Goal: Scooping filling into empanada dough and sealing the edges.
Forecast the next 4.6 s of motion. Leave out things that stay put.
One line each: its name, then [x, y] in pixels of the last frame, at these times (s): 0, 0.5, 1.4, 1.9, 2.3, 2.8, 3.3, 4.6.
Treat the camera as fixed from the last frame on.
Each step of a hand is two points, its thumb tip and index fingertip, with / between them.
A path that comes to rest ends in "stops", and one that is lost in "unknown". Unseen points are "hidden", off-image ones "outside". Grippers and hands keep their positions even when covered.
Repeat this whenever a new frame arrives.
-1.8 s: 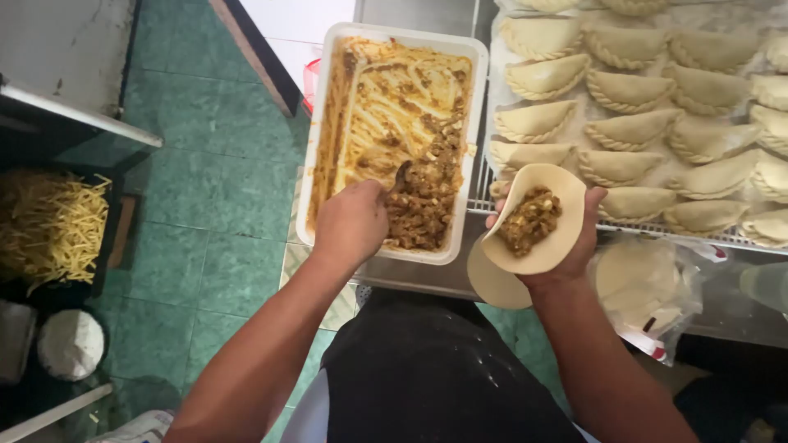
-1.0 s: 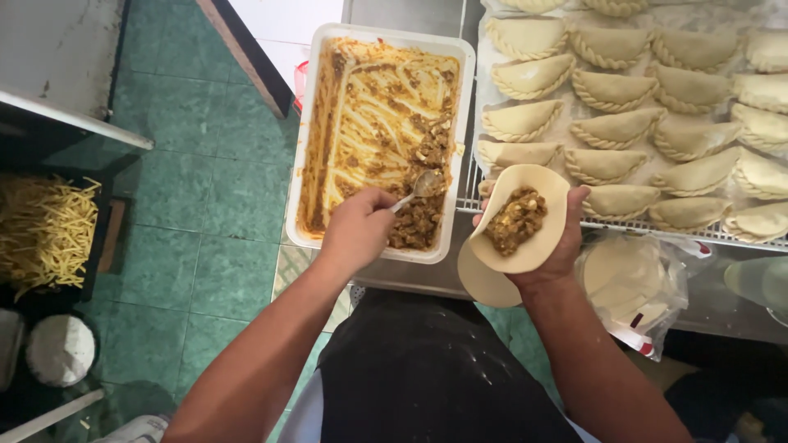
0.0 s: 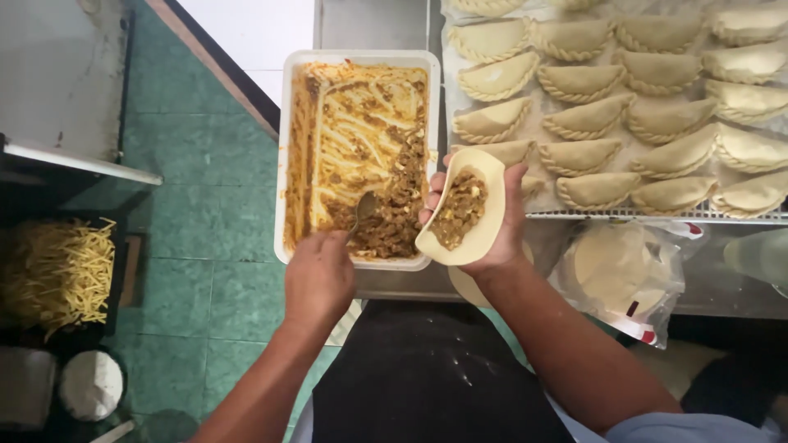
filled empanada: [462, 208] [465, 212] [459, 215] [447, 277] [457, 291] [445, 282] [443, 278] [477, 281]
left hand: [346, 250]/[346, 235] [455, 243]/[458, 184] [436, 242]/[445, 204] [417, 294]/[424, 263] [441, 317]/[448, 287] [420, 294]/[425, 264] [423, 292]/[428, 260] [468, 298]/[474, 272]
right hand: [528, 167]/[451, 159] [515, 182]/[447, 168] [506, 223]/[527, 145] [468, 288]/[504, 269] [459, 303]/[472, 274] [473, 288]/[484, 255] [491, 272]/[496, 258] [490, 290]/[476, 252]

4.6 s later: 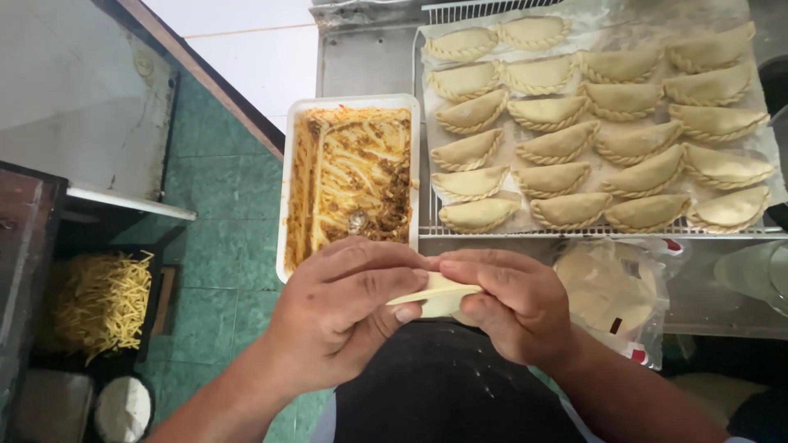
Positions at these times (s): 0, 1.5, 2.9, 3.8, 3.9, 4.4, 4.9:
filled empanada: [438, 294] [519, 286] [453, 289] [364, 328] [371, 334] [454, 348] [516, 360]
left hand: [423, 306]/[425, 282] [513, 287]/[527, 262] [422, 291]/[430, 274] [341, 318]/[342, 307] [347, 326]/[353, 312] [422, 348]/[426, 307] [486, 352]/[484, 339]
right hand: [458, 306]/[445, 271] [506, 301]/[500, 263] [468, 300]/[451, 270] [380, 340]/[369, 304] [384, 344]/[372, 314] [479, 362]/[455, 326] [542, 371]/[514, 338]

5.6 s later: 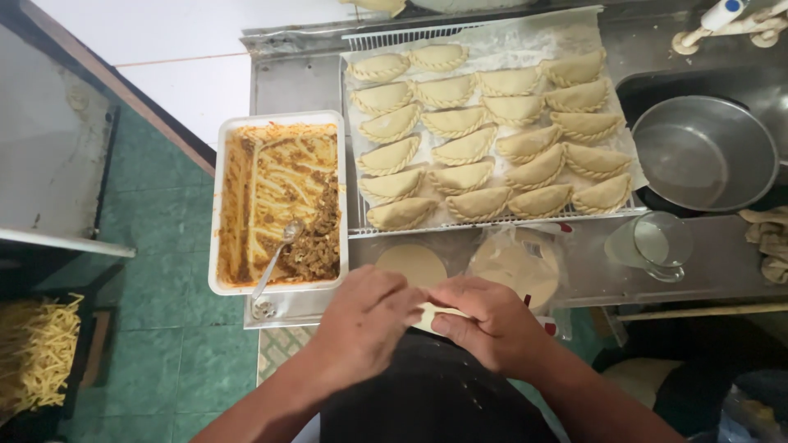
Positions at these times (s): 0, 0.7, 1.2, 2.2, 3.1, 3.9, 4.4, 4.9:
filled empanada: [431, 316] [427, 319] [427, 318] [433, 316] [433, 310] stops
left hand: [421, 310]/[422, 293] [420, 319]/[420, 291] [425, 313]/[426, 298] [432, 321]/[427, 287] [422, 314]/[417, 297] [411, 298]/[408, 283] [425, 307]/[426, 293] [425, 291]/[430, 282]
right hand: [439, 326]/[423, 299] [439, 327]/[422, 302] [430, 319]/[424, 305] [447, 318]/[441, 301] [456, 309]/[444, 288] [464, 303]/[461, 298] [444, 342]/[431, 273] [449, 307]/[429, 279]

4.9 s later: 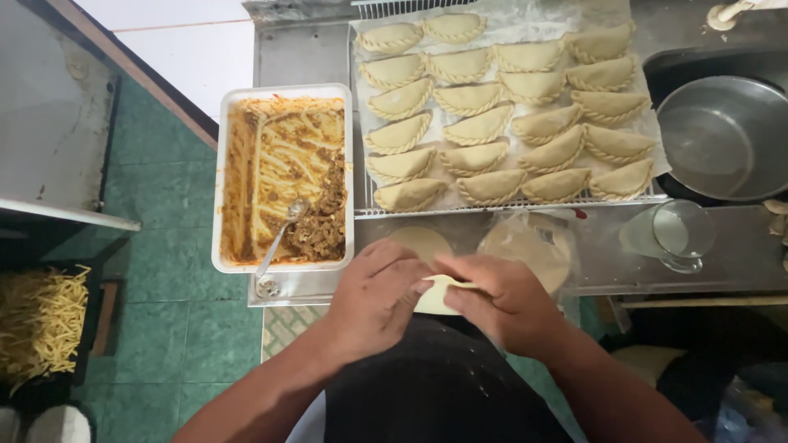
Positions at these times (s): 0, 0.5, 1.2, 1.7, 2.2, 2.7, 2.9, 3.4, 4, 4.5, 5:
filled empanada: [440, 294] [446, 285] [447, 284] [443, 288] [435, 288] [431, 284] [431, 285] [431, 286] stops
left hand: [432, 279]/[437, 271] [428, 278]/[435, 257] [428, 284]/[423, 249] [419, 260]/[424, 254] [416, 261]/[419, 253] [418, 263]/[418, 252] [418, 265]/[423, 248] [423, 268]/[422, 255] [420, 278]/[421, 273] [418, 287]/[425, 254] [422, 283]/[426, 262]
right hand: [455, 296]/[436, 267] [470, 283]/[449, 265] [453, 271]/[438, 257] [440, 267]/[436, 244] [420, 276]/[412, 257] [426, 270]/[425, 247] [435, 270]/[432, 257] [438, 272]/[430, 262] [429, 292]/[425, 273] [430, 295]/[414, 280] [429, 289]/[415, 272]

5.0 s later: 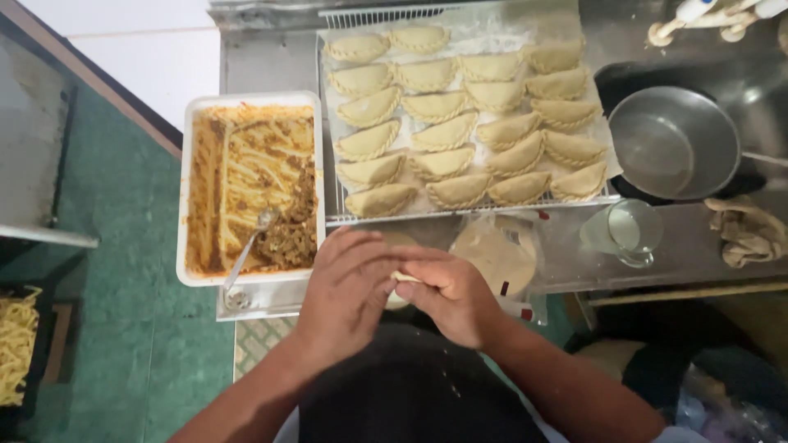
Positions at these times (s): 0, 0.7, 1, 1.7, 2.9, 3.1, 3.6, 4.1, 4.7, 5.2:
filled empanada: [400, 290] [401, 281] [397, 288] [405, 270] [364, 301] [390, 243] [488, 24] [473, 48] [480, 49] [480, 49]
round dough disc: [398, 239] [398, 239] [398, 239] [398, 239] [398, 239] [398, 239] [398, 239] [398, 239] [398, 239] [400, 282]
left hand: [396, 284]/[399, 263] [398, 279]/[398, 254] [396, 273]/[395, 260] [406, 282]/[402, 250] [359, 312]/[359, 260] [385, 261]/[393, 232] [383, 316]/[375, 294] [371, 347]/[355, 322] [381, 306]/[377, 284] [388, 263]/[387, 252]
right hand: [404, 290]/[389, 275] [405, 279]/[397, 265] [398, 285]/[393, 269] [413, 273]/[396, 253] [396, 272]/[384, 274] [409, 259]/[400, 227] [496, 42]/[495, 27] [485, 54]/[472, 37] [463, 106]/[459, 83] [432, 350]/[423, 317]

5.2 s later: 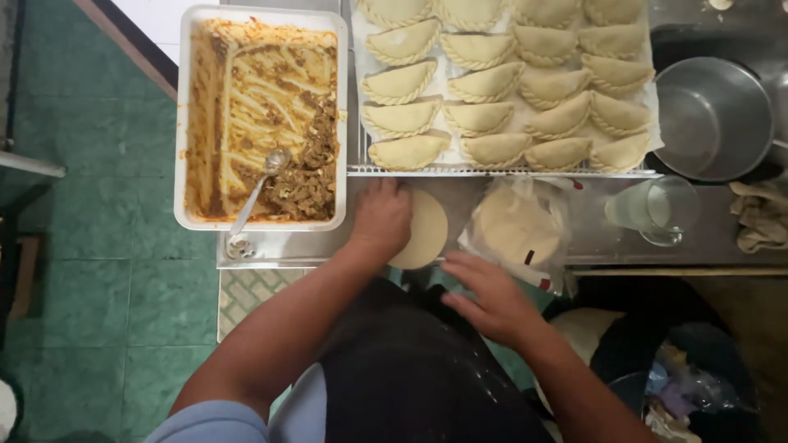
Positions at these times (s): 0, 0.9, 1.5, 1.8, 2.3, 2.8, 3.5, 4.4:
metal spoon: [259, 188] [259, 188] [259, 188] [259, 188] [259, 188] [290, 149] [284, 133] [288, 161]
round dough disc: [416, 229] [402, 237] [351, 248] [320, 256] [395, 237] [352, 215] [375, 216] [368, 206]
clear plastic separator sheet: hidden [395, 194] [400, 210] [395, 215] [417, 212] [447, 208] [447, 208] hidden
left hand: [402, 208]/[401, 196] [407, 250]/[391, 232] [324, 249]/[328, 233] [290, 250]/[299, 235] [332, 215]/[321, 184] [260, 167]/[261, 169] [256, 137]/[270, 140] [262, 177]/[274, 169]
right hand: [449, 299]/[442, 266] [425, 221]/[425, 216] [431, 207]/[434, 205] [431, 208]/[437, 189] [399, 221]/[366, 200] [402, 190]/[335, 177] [435, 192]/[370, 182] [437, 185]/[375, 169]

